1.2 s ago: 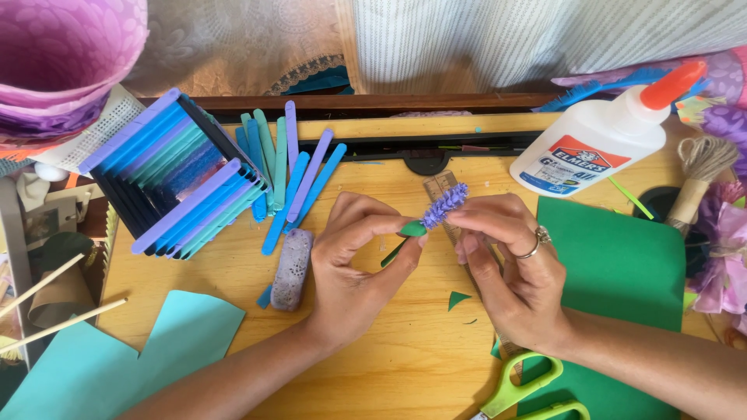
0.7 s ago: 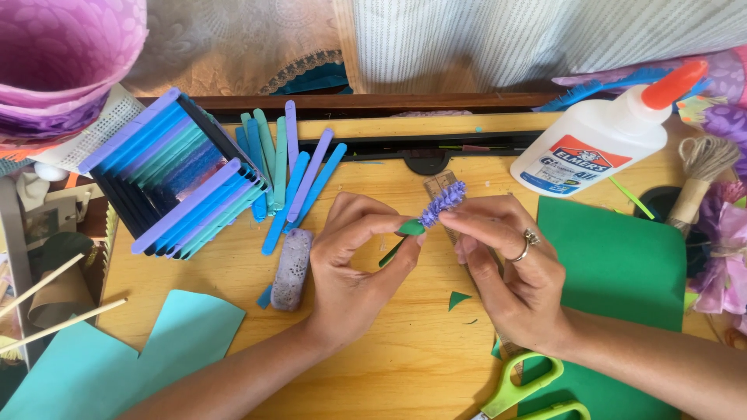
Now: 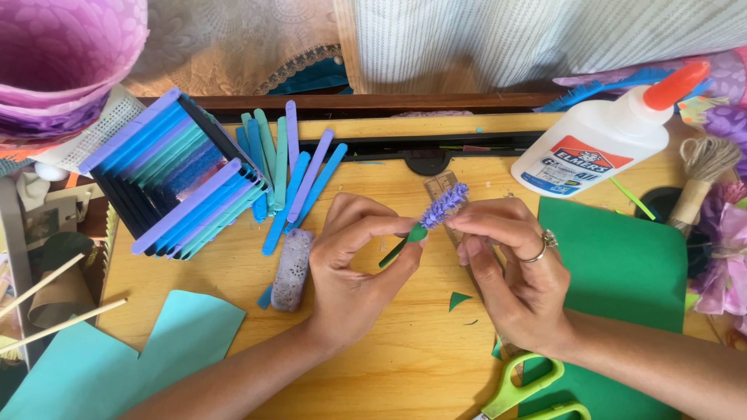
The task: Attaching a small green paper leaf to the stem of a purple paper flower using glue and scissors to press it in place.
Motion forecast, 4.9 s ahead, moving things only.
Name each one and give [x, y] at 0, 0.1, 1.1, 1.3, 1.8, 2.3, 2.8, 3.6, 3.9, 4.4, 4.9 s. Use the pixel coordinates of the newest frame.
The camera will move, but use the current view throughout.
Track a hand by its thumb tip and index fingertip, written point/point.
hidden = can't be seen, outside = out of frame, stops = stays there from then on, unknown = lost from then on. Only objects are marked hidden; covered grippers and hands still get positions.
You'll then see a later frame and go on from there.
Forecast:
purple paper flower with green stem and leaf: [432, 217] [432, 217] [445, 230] [438, 219] [440, 214] [440, 235] [426, 223] [447, 232] [445, 244] [436, 197] [422, 186]
left hand: [420, 235]/[417, 228] [419, 235]/[418, 228] [435, 252]/[436, 233] [432, 242]/[435, 235] [427, 239]/[436, 220] [448, 260]/[448, 238] [436, 248]/[435, 226] [441, 251]/[445, 236] [438, 254]/[437, 242] [430, 240]/[433, 220] [425, 231]/[424, 216]
right hand: [475, 243]/[462, 227] [475, 244]/[461, 227] [451, 238]/[429, 213] [432, 250]/[420, 241] [434, 256]/[430, 239] [439, 257]/[437, 243] [434, 255]/[425, 242] [435, 258]/[431, 255] [429, 259]/[425, 249] [438, 247]/[432, 244] [430, 254]/[421, 233]

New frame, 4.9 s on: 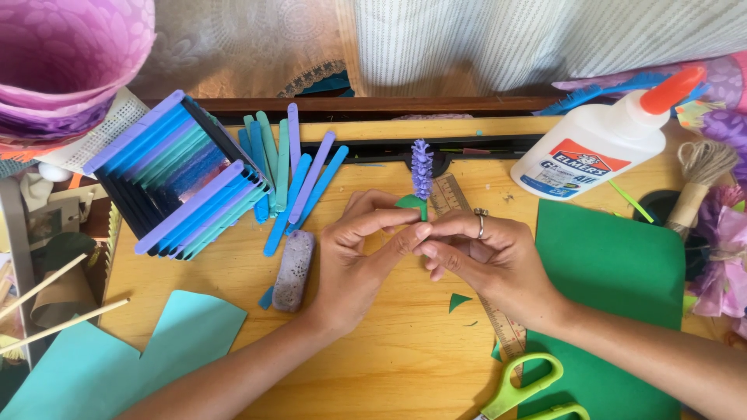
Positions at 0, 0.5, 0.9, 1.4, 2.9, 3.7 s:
purple paper flower with green stem and leaf: [423, 188] [438, 215] [456, 254] [440, 225] [434, 215] [435, 221]
left hand: [425, 232]/[424, 217] [434, 242]/[429, 228] [441, 250]/[438, 236] [433, 243]/[435, 226] [427, 240]/[427, 226] [429, 244]/[428, 237]
right hand: [430, 255]/[421, 235] [433, 248]/[420, 241] [436, 256]/[427, 237] [433, 254]/[430, 234] [423, 258]/[415, 242] [422, 259]/[413, 249]

